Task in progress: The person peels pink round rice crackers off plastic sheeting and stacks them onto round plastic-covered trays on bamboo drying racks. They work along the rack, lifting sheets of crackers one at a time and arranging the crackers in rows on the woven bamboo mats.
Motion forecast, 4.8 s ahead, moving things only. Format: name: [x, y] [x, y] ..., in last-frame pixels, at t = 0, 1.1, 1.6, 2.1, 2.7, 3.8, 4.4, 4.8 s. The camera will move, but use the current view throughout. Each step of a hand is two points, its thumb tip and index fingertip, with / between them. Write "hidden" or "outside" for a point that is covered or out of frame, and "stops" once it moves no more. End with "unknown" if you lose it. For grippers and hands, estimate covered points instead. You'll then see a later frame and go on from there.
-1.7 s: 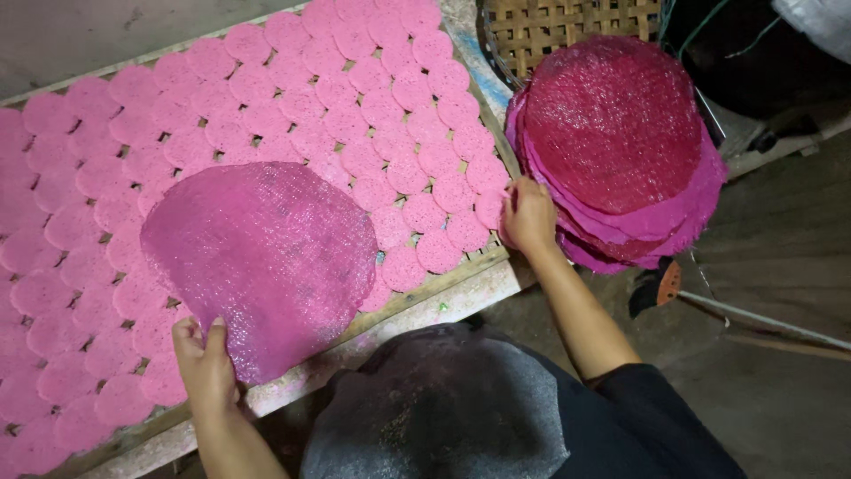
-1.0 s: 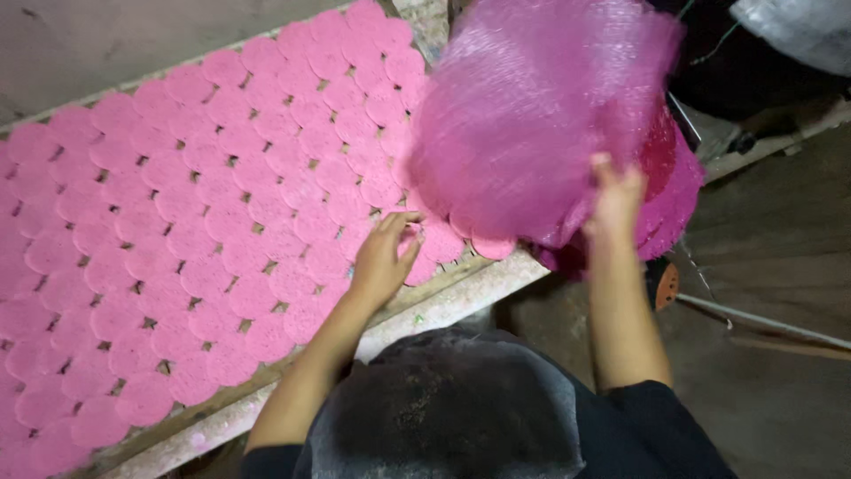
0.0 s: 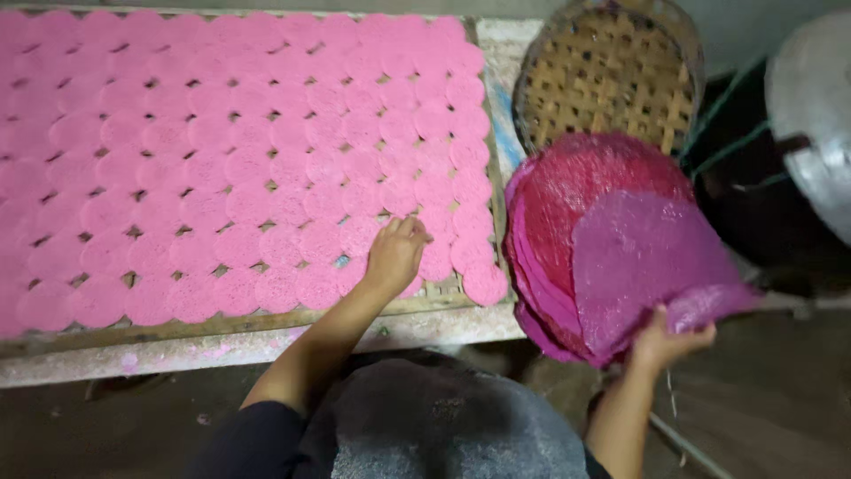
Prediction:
purple plastic sheet: hidden hidden outside outside outside [186, 285] [239, 291] [239, 291]
pink round cracker: hidden hidden hidden hidden hidden hidden [314, 284] [413, 274]
left hand: [422, 245]/[429, 241] outside outside outside outside [233, 340]/[273, 316] [269, 266]/[266, 236] [270, 248]/[264, 221]
right hand: [664, 304]/[719, 318] [243, 318]/[250, 297] [256, 280]/[271, 274] [160, 357]/[175, 360] outside outside [305, 278]/[309, 275] [448, 263]/[444, 260]

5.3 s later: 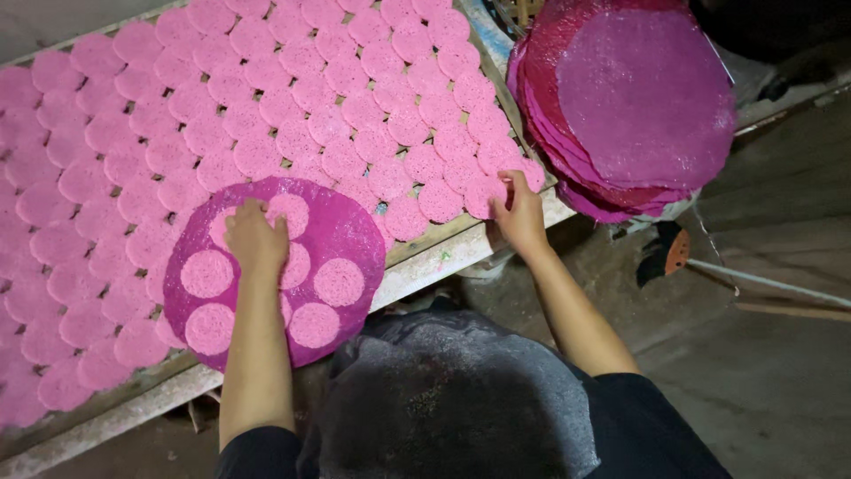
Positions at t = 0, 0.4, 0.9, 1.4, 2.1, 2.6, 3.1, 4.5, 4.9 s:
purple plastic sheet: [275, 270] [275, 270] [282, 262] [227, 256] outside outside outside outside outside
pink round cracker: [287, 216] [287, 216] [291, 203] hidden hidden outside outside outside outside
pink round cracker: [229, 226] [229, 226] [238, 217] hidden hidden outside outside outside outside
pink round cracker: [293, 265] [293, 265] [293, 250] hidden hidden outside stops
pink round cracker: [339, 282] [339, 282] [350, 266] hidden hidden outside stops
pink round cracker: [314, 325] [314, 325] [320, 311] hidden hidden outside stops
pink round cracker: [281, 310] [281, 310] [275, 297] hidden hidden outside stops
pink round cracker: [207, 273] [207, 273] [213, 260] hidden hidden outside stops
pink round cracker: [210, 329] [210, 329] [216, 317] hidden hidden outside stops
left hand: [282, 218]/[262, 207] [238, 252]/[210, 242] [225, 316]/[182, 314] outside/[56, 466] outside outside outside outside outside
right hand: [493, 197]/[503, 176] [488, 200]/[492, 178] [381, 230]/[385, 210] [266, 166]/[261, 165] outside outside outside outside outside

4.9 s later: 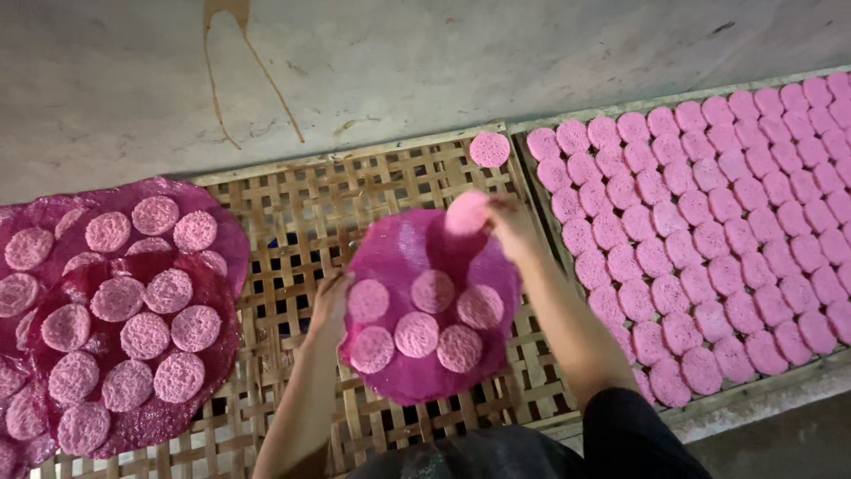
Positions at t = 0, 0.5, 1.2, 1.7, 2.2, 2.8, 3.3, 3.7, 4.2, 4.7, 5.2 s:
purple plastic sheet: [428, 303] [405, 301] [405, 301] [405, 301] [405, 301] [405, 301] [405, 301] [405, 301] [402, 298] [447, 314] [410, 321]
pink round cracker: [467, 213] [494, 176] stops
pink round cracker: [432, 291] [432, 291] [504, 219] [507, 208] stops
pink round cracker: [480, 307] [480, 307] [480, 307] [461, 291] [522, 257] [518, 240] stops
pink round cracker: [459, 349] [459, 349] [459, 349] [459, 349] [446, 341] [472, 354] [523, 274] [530, 276] stops
pink round cracker: [416, 334] [416, 334] [416, 334] [416, 334] [416, 334] [416, 334] [416, 334] [460, 349] [535, 312] [545, 312] [545, 312]
pink round cracker: [367, 299] [367, 299] [367, 299] [367, 299] [367, 299] [367, 299] [367, 299] [367, 299] [367, 299] [405, 306] [540, 349]
left hand: [352, 269]/[349, 264] [406, 287]/[390, 261] [440, 307]/[426, 285] [452, 294]/[444, 283] [454, 342]/[445, 307] [481, 353]/[472, 345] [403, 336]/[380, 309] [463, 367]/[451, 342] [333, 323]/[297, 307] [378, 318]/[379, 296] [336, 334]/[334, 320]
right hand: [479, 198]/[474, 200] [498, 165]/[511, 144] [501, 214]/[502, 212] [494, 224]/[509, 208] [518, 244]/[517, 243] [490, 341]/[481, 329] [525, 270]/[531, 249] [484, 330]/[481, 325] [541, 310]/[550, 292] [388, 313]/[398, 286] [544, 343]/[556, 327]

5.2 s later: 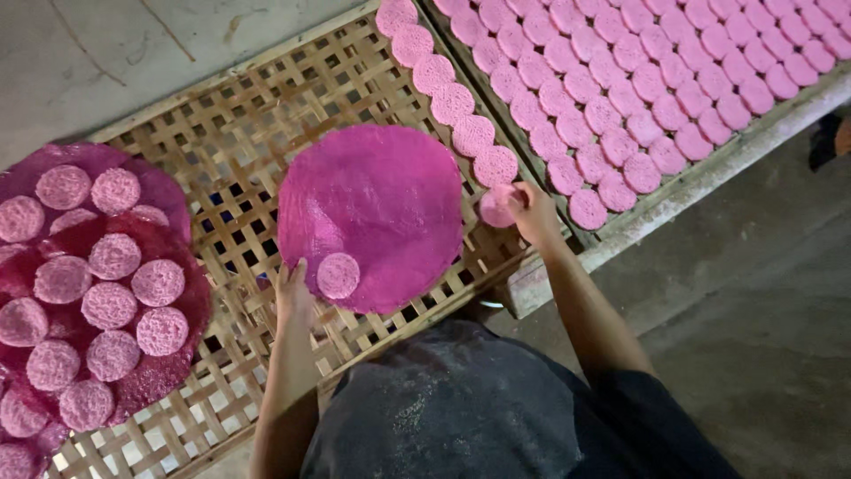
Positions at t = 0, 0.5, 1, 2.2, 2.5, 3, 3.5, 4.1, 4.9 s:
purple plastic sheet: [371, 217] [392, 208] [373, 221] [554, 129] [608, 102] stops
red plastic sheet: [104, 319] [104, 319] [104, 319] [88, 319] [76, 322] [288, 220] stops
pink round cracker: [338, 275] [400, 265] [529, 232] [523, 228] stops
pink round cracker: [62, 279] [62, 279] [62, 279] [62, 279] [46, 272] [281, 172] [281, 172] [290, 174] [325, 127]
pink round cracker: [20, 322] [20, 322] [20, 322] [20, 322] [4, 316] [228, 184] [228, 184] [234, 182] [235, 177]
pink round cracker: [114, 257] [114, 257] [114, 257] [114, 257] [78, 246] [324, 179] stops
pink round cracker: [53, 366] [53, 366] [53, 366] [53, 366] [34, 362] [224, 214] stops
pink round cracker: [86, 404] [86, 404] [86, 404] [86, 404] [64, 403] [198, 257] stops
pink round cracker: [112, 355] [112, 355] [112, 355] [112, 355] [96, 354] [263, 247] stops
left hand: [304, 251]/[299, 242] [361, 250]/[364, 238] [317, 275]/[317, 269] [183, 249]/[147, 232] [108, 248]/[93, 242] [334, 242]/[322, 217] [233, 204]/[210, 198] [241, 193]/[224, 192] [231, 179]/[227, 175]
right hand: [501, 198]/[509, 181] [427, 247]/[422, 237] [539, 231]/[541, 214] unknown

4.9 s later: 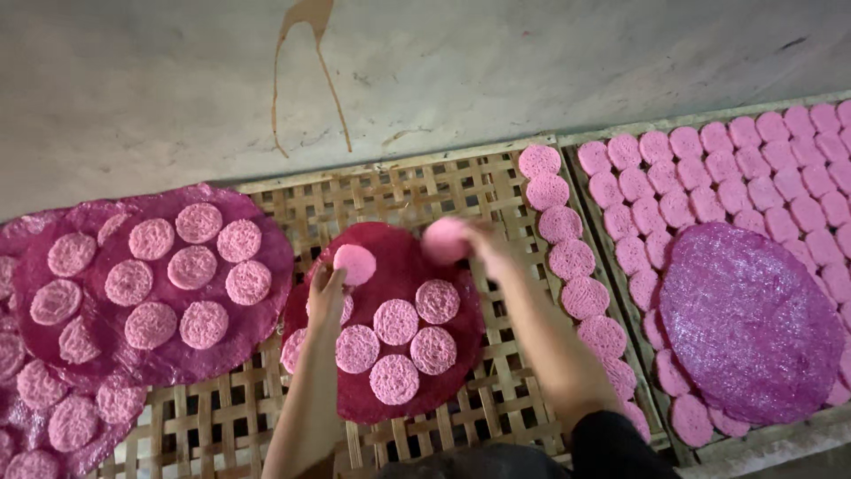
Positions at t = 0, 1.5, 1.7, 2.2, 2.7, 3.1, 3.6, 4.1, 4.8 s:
red plastic sheet: [386, 322] [386, 322] [386, 322] [386, 322] [405, 322] [404, 320] [402, 319] [393, 327] [391, 329]
pink round cracker: [445, 239] [501, 163] stops
pink round cracker: [352, 265] [506, 197] stops
pink round cracker: [436, 301] [436, 301] [436, 301] [483, 312] [520, 233] [519, 231] [526, 227] stops
pink round cracker: [338, 306] [338, 306] [338, 306] [338, 306] [338, 306] [338, 306] [427, 295] [530, 263] [535, 263]
pink round cracker: [296, 351] [296, 351] [296, 351] [296, 351] [296, 351] [296, 351] [296, 351] [296, 351] [453, 339]
left hand: [345, 259]/[340, 252] [430, 311]/[416, 282] [429, 306]/[418, 290] [429, 312]/[418, 296] [332, 294]/[310, 280] [332, 285]/[323, 270] [330, 302]/[325, 289] [305, 336]/[297, 325] [317, 343]/[323, 334]
right hand: [447, 224]/[449, 223] [513, 192]/[517, 176] [510, 201]/[521, 178] [497, 298]/[492, 297] [525, 226]/[530, 209] [514, 230]/[520, 203] [445, 282]/[443, 274] [539, 253]/[545, 233] [459, 324]/[459, 308]

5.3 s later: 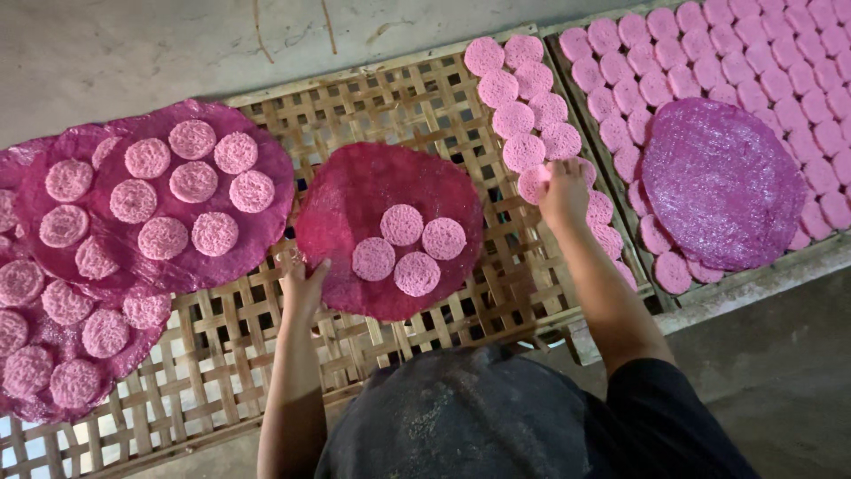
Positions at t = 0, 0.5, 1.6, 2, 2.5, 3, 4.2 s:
red plastic sheet: [390, 230] [407, 219] [382, 244] [383, 225] [384, 269] [378, 266] [383, 255]
pink round cracker: [374, 258] hidden [551, 217] stops
pink round cracker: [416, 274] [416, 274] [416, 274] [424, 256] [529, 264] hidden [560, 255]
pink round cracker: [402, 225] [402, 225] [402, 225] [402, 225] [402, 225] [402, 225] [574, 293]
left hand: [330, 253]/[325, 247] [362, 268]/[365, 253] [358, 304]/[353, 288] [397, 282]/[403, 274] [343, 314]/[341, 303] [360, 281]/[361, 267] [348, 321]/[344, 304]
right hand: [544, 180]/[551, 160] [459, 240]/[452, 240] [557, 219]/[572, 197] [430, 271]/[429, 264] [535, 260]/[536, 252] [525, 248]/[543, 222] [573, 292]/[597, 273]

